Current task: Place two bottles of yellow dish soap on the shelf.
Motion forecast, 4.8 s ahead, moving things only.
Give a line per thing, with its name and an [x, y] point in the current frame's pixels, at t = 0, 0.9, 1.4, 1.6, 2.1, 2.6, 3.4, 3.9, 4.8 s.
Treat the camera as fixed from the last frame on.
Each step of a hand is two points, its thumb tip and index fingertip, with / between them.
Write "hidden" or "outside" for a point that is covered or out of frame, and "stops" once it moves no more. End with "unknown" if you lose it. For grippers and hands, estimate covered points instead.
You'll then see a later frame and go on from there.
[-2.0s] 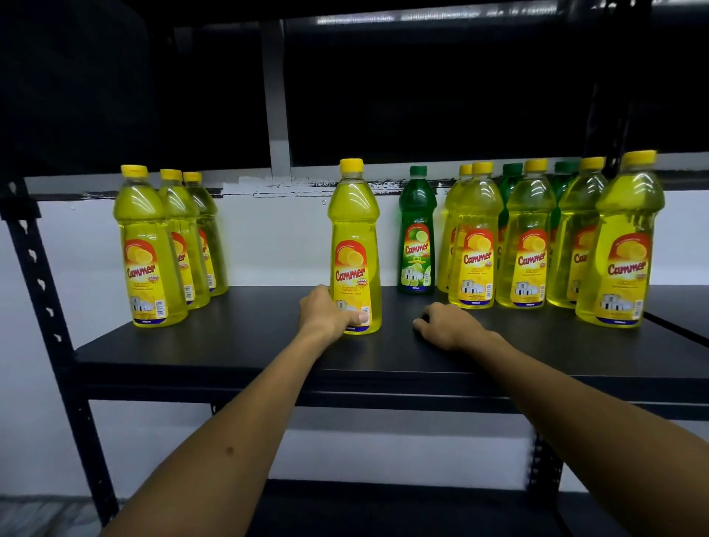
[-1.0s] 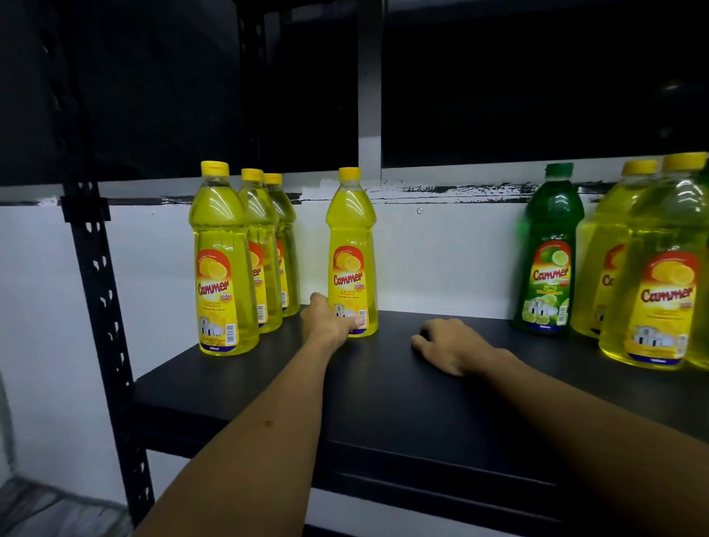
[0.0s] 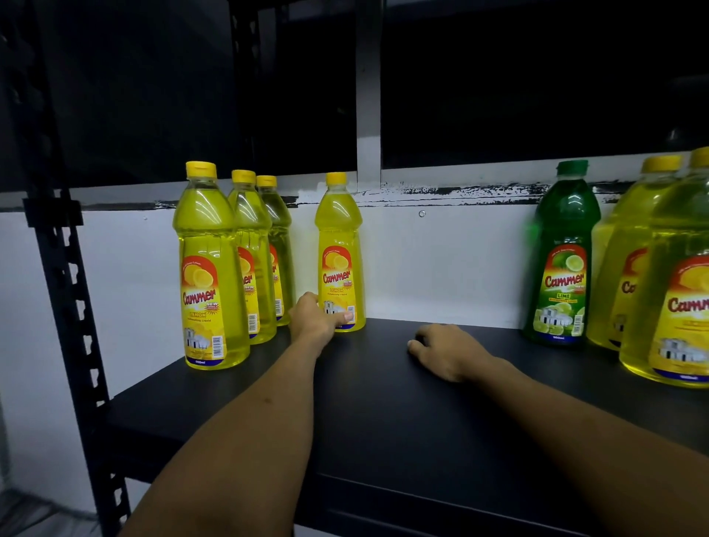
yellow dish soap bottle: outside outside outside outside outside outside outside outside [523, 281]
left hand: [352, 312]/[325, 302] [353, 312]/[325, 302] [353, 315]/[326, 305] [341, 327]/[318, 315] [384, 360]/[369, 366] [598, 392]/[579, 396] [674, 404]/[646, 397] [671, 411]/[639, 399] [422, 371]/[407, 378]
right hand: [409, 340]/[418, 349] [411, 341]/[418, 347] [412, 342]/[417, 348] [418, 347]/[422, 349] [499, 389]/[501, 391] outside outside outside [492, 364]/[556, 336]

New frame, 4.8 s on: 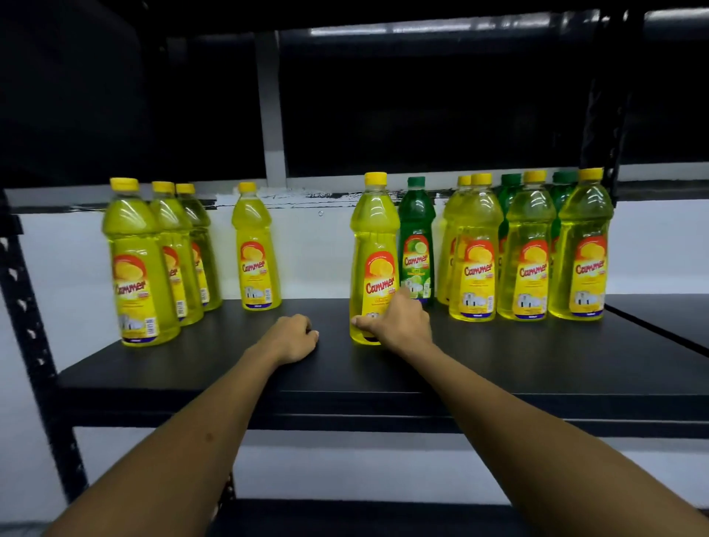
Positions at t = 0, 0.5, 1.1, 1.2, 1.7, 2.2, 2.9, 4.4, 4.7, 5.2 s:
yellow dish soap bottle: [376, 261] [353, 260] [352, 259] [352, 259] [352, 259] [352, 259] [302, 260] [241, 256] stops
left hand: [315, 330]/[307, 337] [310, 330]/[303, 334] [308, 329]/[301, 334] [309, 329]/[301, 334] [309, 331]/[303, 338] [361, 323]/[331, 302] [316, 318]/[294, 304] [260, 306]/[234, 310] stops
right hand: [352, 316]/[396, 296] [331, 319]/[373, 298] [391, 322]/[392, 324] [384, 324]/[390, 324] [386, 325]/[381, 329] [385, 327]/[384, 336] [376, 331]/[386, 343] [336, 320]/[345, 325] stops

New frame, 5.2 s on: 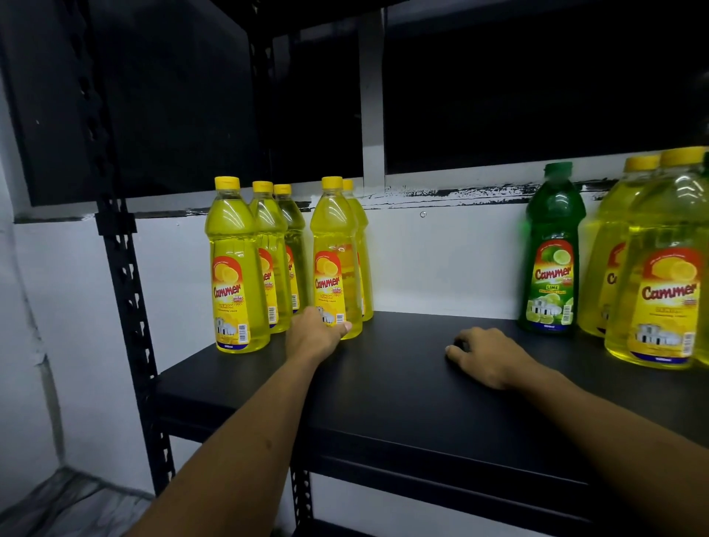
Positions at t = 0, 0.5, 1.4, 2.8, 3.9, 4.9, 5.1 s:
yellow dish soap bottle: [662, 262] [662, 262] [662, 262] [658, 262] [632, 263] [591, 268] [590, 268]
left hand: [349, 321]/[327, 322] [346, 318]/[322, 320] [338, 344]/[331, 345] [613, 372]/[584, 377] [556, 356]/[533, 350] [635, 368]/[565, 321] [633, 367]/[564, 326]
right hand: [445, 345]/[454, 347] [446, 344]/[454, 347] [458, 356]/[462, 361] [660, 341]/[689, 328] [619, 364]/[651, 328] [657, 375]/[668, 380] [656, 376]/[670, 383]

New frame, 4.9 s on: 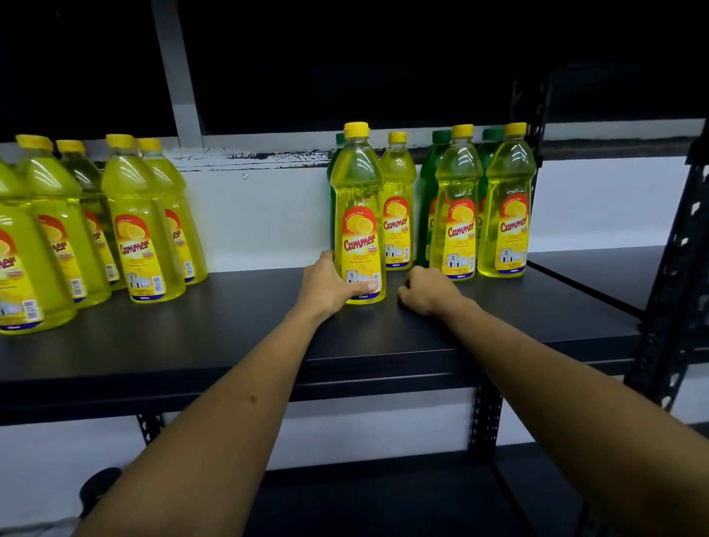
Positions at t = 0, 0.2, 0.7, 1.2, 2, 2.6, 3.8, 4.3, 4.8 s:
yellow dish soap bottle: [358, 217] [357, 217] [284, 222] [144, 229] [105, 232] [100, 232] [98, 231] [108, 248] [108, 248]
left hand: [378, 284]/[345, 258] [377, 283]/[344, 262] [305, 290]/[278, 270] [176, 303]/[154, 284] [126, 302]/[103, 286] [142, 297]/[90, 287] [146, 303]/[102, 297] [120, 321]/[110, 318] [293, 299]/[286, 305]
right hand: [400, 288]/[409, 291] [399, 288]/[408, 292] [349, 291]/[360, 285] [254, 301]/[267, 295] [233, 298]/[240, 299] [234, 299]/[240, 305] [235, 302]/[240, 308] [253, 309]/[260, 314] [411, 289]/[415, 292]

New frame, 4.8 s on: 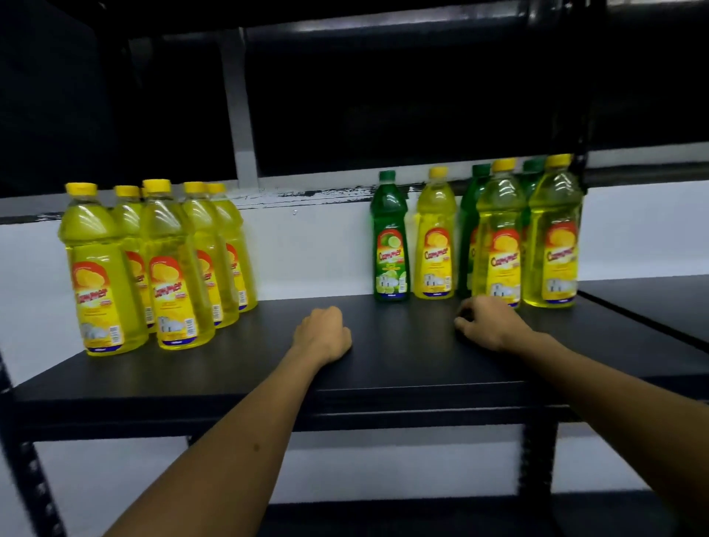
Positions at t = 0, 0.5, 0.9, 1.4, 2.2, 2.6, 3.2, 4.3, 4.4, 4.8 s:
yellow dish soap bottle: [553, 235] [553, 235] [548, 233] [552, 235] [535, 246] [455, 251] [329, 258] [317, 260] stops
left hand: [339, 328]/[332, 334] [447, 321]/[432, 329] [445, 320]/[430, 325] [445, 320]/[429, 317] [408, 336]/[392, 318] [336, 340]/[321, 332] [292, 342]/[274, 347] [325, 318]/[282, 319] [339, 311]/[293, 312] [328, 314]/[294, 315]
right hand: [455, 319]/[459, 322] [554, 282]/[583, 274] [538, 282]/[571, 262] [539, 282]/[565, 270] [514, 304]/[550, 295] [432, 310]/[473, 296] [308, 316]/[348, 299] [364, 331]/[372, 335] stops

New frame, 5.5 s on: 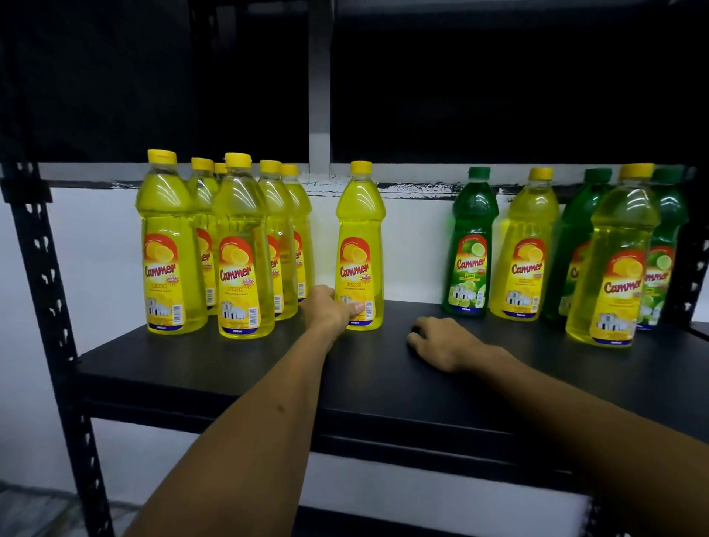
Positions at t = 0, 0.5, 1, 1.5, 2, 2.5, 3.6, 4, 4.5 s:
yellow dish soap bottle: [617, 259] [617, 259] [617, 259] [617, 259] [617, 259] [617, 259] [616, 260] [585, 265] [486, 264]
left hand: [364, 303]/[345, 299] [361, 290]/[347, 289] [358, 285]/[344, 282] [357, 285]/[336, 280] [346, 307]/[335, 297] [398, 325]/[385, 326] [468, 339]/[458, 336] [459, 345]/[449, 348] [403, 349]/[390, 352]
right hand: [409, 332]/[415, 337] [400, 317]/[402, 318] [401, 317]/[403, 317] [401, 317]/[404, 318] [401, 319]/[404, 319] [446, 327]/[443, 330] [592, 313]/[632, 300] [561, 324]/[599, 305] [462, 327]/[503, 307]

